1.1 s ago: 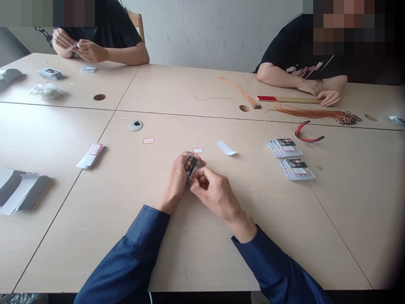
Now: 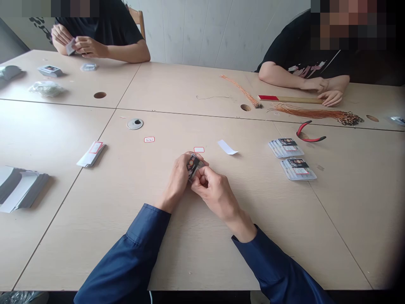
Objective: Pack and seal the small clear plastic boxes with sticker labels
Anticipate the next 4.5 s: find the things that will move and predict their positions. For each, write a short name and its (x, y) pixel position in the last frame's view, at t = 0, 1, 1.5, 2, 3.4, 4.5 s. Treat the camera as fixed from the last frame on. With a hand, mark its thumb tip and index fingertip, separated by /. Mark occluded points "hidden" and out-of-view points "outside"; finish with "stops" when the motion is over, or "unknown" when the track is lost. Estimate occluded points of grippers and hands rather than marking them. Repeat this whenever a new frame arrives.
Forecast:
right hand: (194, 179)/(198, 184) (193, 177)/(197, 182) (194, 178)/(198, 183) (194, 179)/(198, 182) (194, 176)/(198, 181) (201, 170)/(199, 174)

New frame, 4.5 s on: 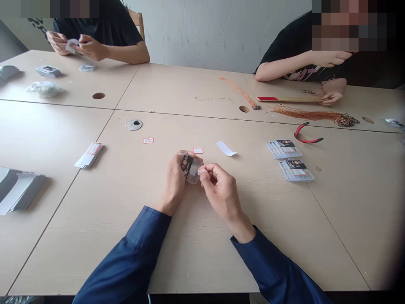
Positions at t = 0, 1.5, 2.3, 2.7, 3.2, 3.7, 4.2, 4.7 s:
white backing paper strip: (226, 149) (226, 149) (226, 149) (226, 149) (223, 147) (224, 146) (224, 158) (239, 171)
right hand: (200, 171)/(199, 176) (203, 281)/(202, 297) (262, 225)/(257, 233) (256, 197)/(254, 196) (235, 144)/(229, 147) (229, 147)/(227, 143) (233, 152)/(229, 150) (243, 157)/(241, 153)

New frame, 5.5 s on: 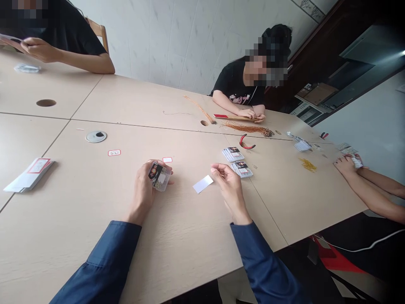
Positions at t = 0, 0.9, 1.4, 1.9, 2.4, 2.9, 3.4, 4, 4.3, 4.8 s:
right hand: (214, 169)/(212, 169) (278, 273)/(278, 286) (231, 274)/(224, 262) (221, 291)/(221, 296) (179, 180)/(175, 177) (166, 183)/(165, 184) (166, 183)/(168, 187) (166, 183)/(168, 186) (167, 181)/(168, 185) (173, 179)/(171, 176)

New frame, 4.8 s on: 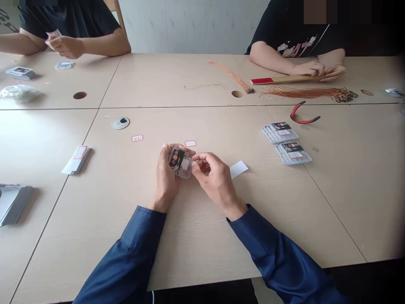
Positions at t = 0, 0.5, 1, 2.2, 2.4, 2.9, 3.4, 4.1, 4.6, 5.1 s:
left hand: (168, 143)/(184, 151) (167, 143)/(183, 151) (168, 144)/(182, 151) (167, 145)/(182, 150) (168, 145)/(182, 150) (169, 144)/(182, 150) (172, 146)/(186, 151) (180, 146)/(195, 155) stops
right hand: (194, 165)/(192, 162) (190, 167)/(187, 165) (188, 168)/(186, 163) (190, 167)/(187, 161) (190, 168)/(186, 165) (192, 167)/(187, 163) (192, 165)/(191, 162) (193, 166)/(196, 171) (193, 165)/(194, 169) (193, 166)/(194, 167)

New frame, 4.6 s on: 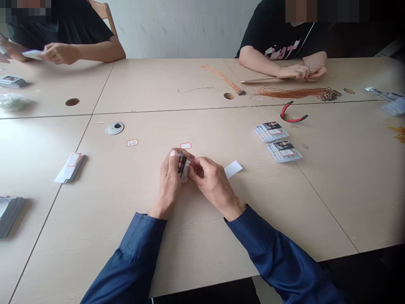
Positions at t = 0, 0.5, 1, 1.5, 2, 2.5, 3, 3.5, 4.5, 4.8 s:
left hand: (174, 150)/(191, 158) (172, 150)/(189, 157) (171, 149)/(188, 157) (173, 150)/(189, 158) (172, 150)/(188, 158) (170, 149)/(186, 156) (172, 151)/(186, 156) (169, 149)/(184, 156) (164, 148)/(181, 156) (165, 148)/(182, 156)

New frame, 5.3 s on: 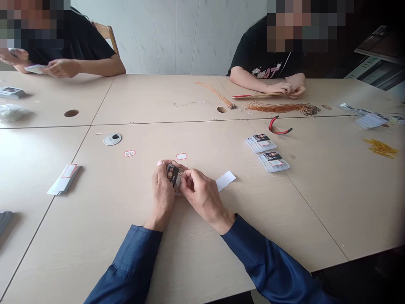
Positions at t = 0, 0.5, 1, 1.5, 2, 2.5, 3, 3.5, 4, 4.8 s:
small clear plastic box with black label: (175, 177) (173, 177) (174, 177) (174, 177) (174, 177) (174, 176) (183, 181) (184, 182) stops
small white sticker scrap: (178, 180) (178, 179) (178, 180) (178, 180) (182, 178) (180, 181) (191, 165) stops
left hand: (161, 159)/(178, 168) (159, 159)/(173, 166) (161, 160)/(176, 166) (159, 159)/(176, 167) (158, 160)/(174, 166) (161, 161)/(176, 167) (179, 162)/(184, 168) (190, 166)/(189, 172) stops
right hand: (182, 179)/(183, 182) (185, 177)/(183, 177) (182, 181)/(182, 182) (181, 181)/(183, 185) (183, 178)/(184, 184) (179, 184)/(179, 184) (193, 166)/(192, 171) (193, 166)/(190, 172) (192, 169)/(191, 165) (194, 167)/(193, 169)

